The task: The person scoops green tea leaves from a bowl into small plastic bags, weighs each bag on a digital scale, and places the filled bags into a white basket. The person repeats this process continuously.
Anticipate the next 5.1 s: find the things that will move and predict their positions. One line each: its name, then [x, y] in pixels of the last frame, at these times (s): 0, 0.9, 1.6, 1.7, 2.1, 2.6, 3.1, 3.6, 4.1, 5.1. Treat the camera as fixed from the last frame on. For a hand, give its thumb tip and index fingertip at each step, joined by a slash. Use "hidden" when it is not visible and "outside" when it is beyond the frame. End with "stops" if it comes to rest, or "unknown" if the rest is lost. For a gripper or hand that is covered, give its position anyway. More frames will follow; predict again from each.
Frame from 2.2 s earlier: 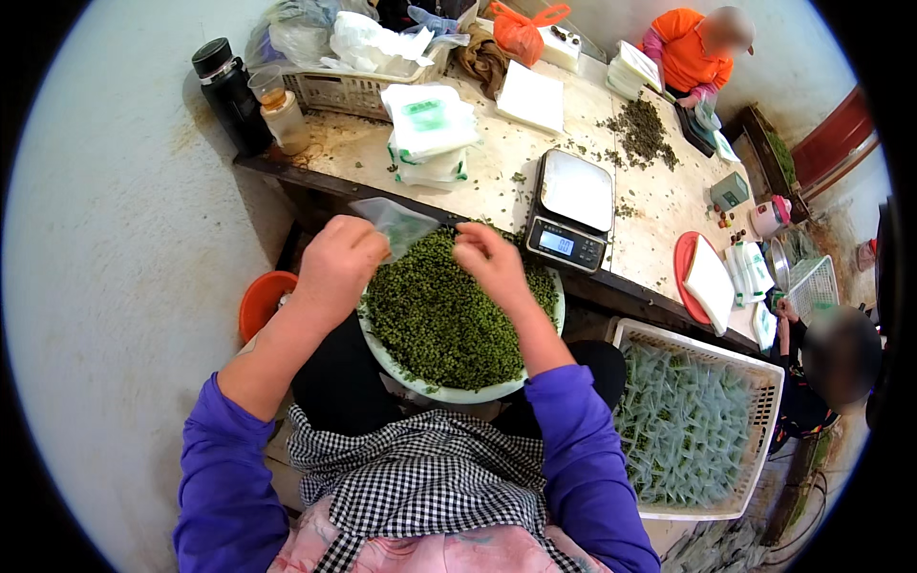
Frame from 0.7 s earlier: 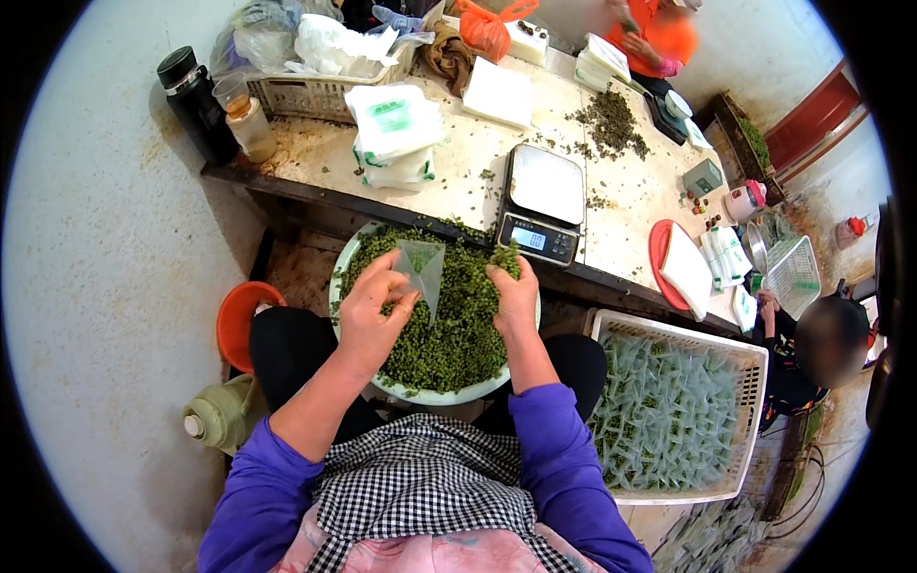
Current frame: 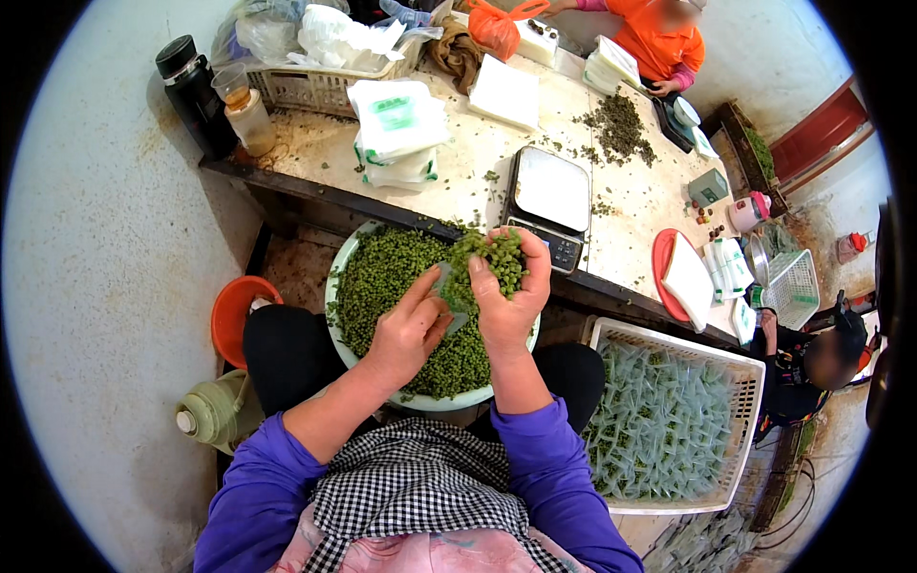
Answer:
small clear plastic bag: [450, 291] [442, 297] [435, 301] [435, 302] [438, 307] [443, 304] [509, 252] [546, 188] stops
handful of green tea leaves: [487, 265] [454, 278] [436, 297] [434, 302] [448, 305] hidden hidden hidden hidden hidden
left hand: [444, 319]/[439, 308] [428, 329]/[418, 326] [430, 321]/[417, 323] [430, 324]/[416, 325] [431, 335]/[421, 336] [427, 322]/[420, 322] [433, 312]/[435, 298] [462, 276]/[460, 265] [475, 277]/[474, 274] [467, 262]/[464, 260]
right hand: [473, 261]/[507, 234] [454, 301]/[477, 256] [448, 311]/[452, 289] [446, 320]/[449, 298] [451, 318]/[469, 277] [458, 323]/[458, 297] [538, 253]/[546, 249] [557, 251]/[557, 247] [509, 287]/[513, 270] [520, 275]/[527, 275]

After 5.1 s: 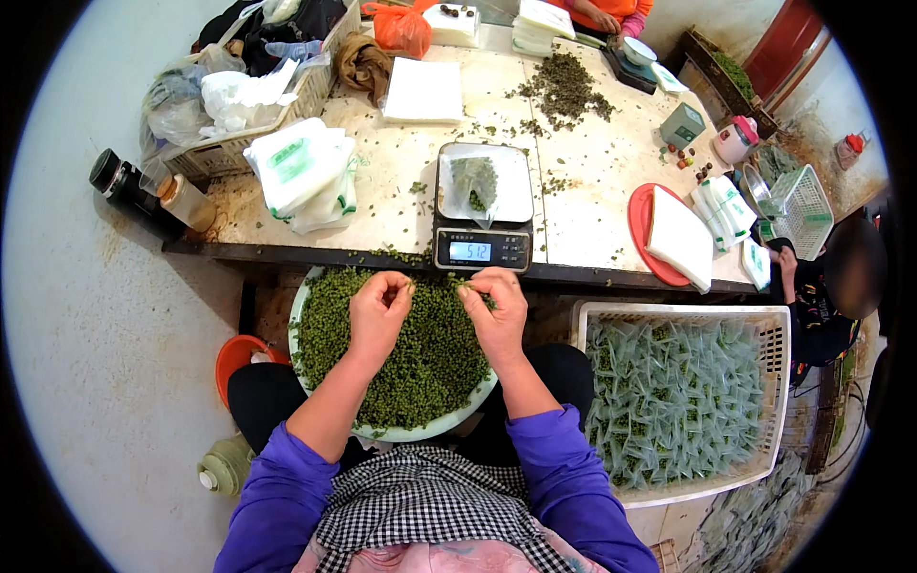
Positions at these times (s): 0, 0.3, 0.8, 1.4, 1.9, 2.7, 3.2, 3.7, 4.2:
small clear plastic bag: [473, 186] [473, 186] [473, 186] [471, 181] [447, 250] [491, 369] [536, 336] [746, 328] hidden
left hand: [408, 286]/[405, 285] [414, 302]/[409, 301] [402, 313]/[397, 311] [404, 321]/[400, 308] [410, 300]/[389, 246] [470, 375]/[479, 338] [513, 343]/[536, 309] [569, 334]/[591, 296] [524, 320]/[544, 305]
right hand: [463, 289]/[471, 287] [479, 208]/[482, 208] [500, 251]/[504, 237] [486, 212]/[498, 172] [468, 255]/[474, 234] [498, 418]/[514, 374] [529, 374]/[532, 344] [737, 337]/[734, 331] [742, 339]/[742, 337]

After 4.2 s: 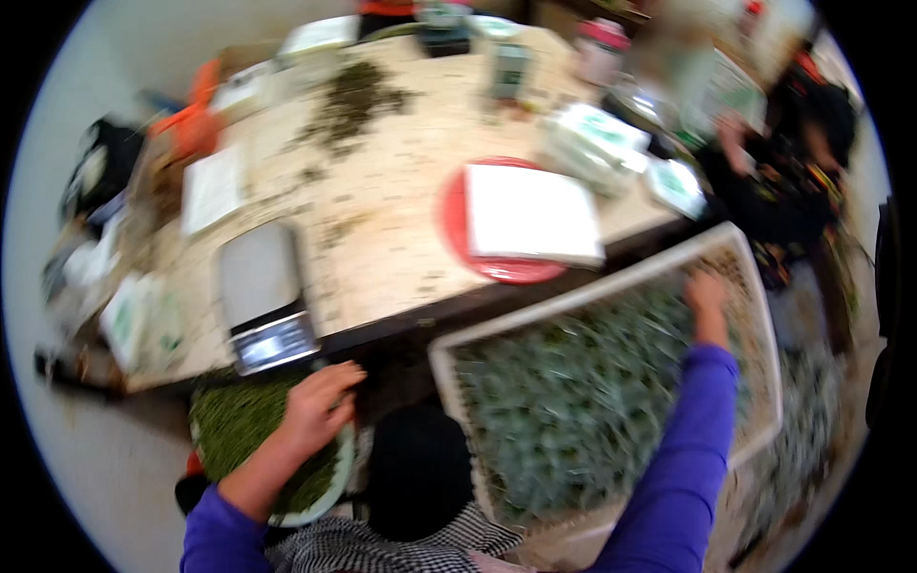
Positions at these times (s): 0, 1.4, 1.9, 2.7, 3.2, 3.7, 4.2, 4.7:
small clear plastic bag: hidden [135, 346] [179, 438] [189, 440] [216, 434] stops
handful of green tea leaves: hidden hidden hidden hidden [218, 403] [181, 434] [194, 446] [192, 444]
left hand: [348, 396]/[359, 377] [158, 387]/[145, 383] [186, 468]/[179, 462] [196, 459]/[186, 455] [224, 453]/[212, 447] [236, 459]/[222, 454] stops
right hand: [694, 281]/[695, 277] [150, 350]/[155, 341] [202, 408]/[205, 393] [280, 418]/[259, 396] [206, 399]/[217, 368] [184, 443]/[181, 406] [194, 439]/[182, 426] [195, 449]/[182, 420]

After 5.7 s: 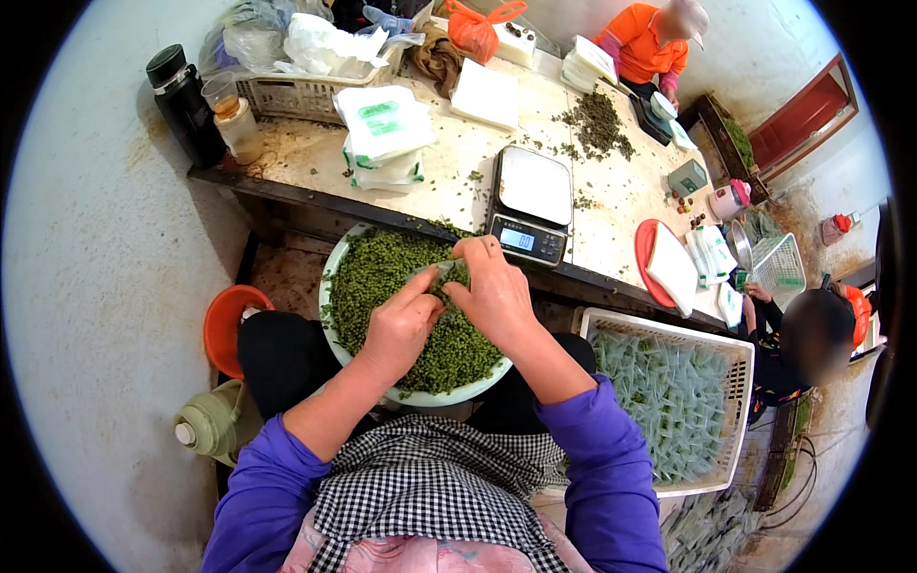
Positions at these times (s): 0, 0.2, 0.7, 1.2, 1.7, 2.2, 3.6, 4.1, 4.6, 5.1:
small clear plastic bag: [438, 281] [437, 282] [435, 286] [455, 277] [489, 237] [516, 175] [512, 175] [522, 169] [516, 175] [516, 175]
left hand: [437, 308]/[434, 302] [441, 312]/[437, 307] [441, 317]/[439, 313] [423, 279]/[429, 266] [414, 263]/[409, 250] [475, 293]/[469, 277] [493, 201]/[499, 193] [518, 188]/[523, 182] [473, 286]/[477, 277] [480, 254]/[479, 251]
right hand: [458, 285]/[465, 255] [459, 279]/[466, 259] [454, 286]/[461, 273] [479, 277]/[476, 259] [523, 229]/[523, 224] [535, 236]/[537, 231] [529, 269]/[530, 260] [533, 266]/[532, 258] [528, 266]/[527, 260] [500, 272]/[505, 250]

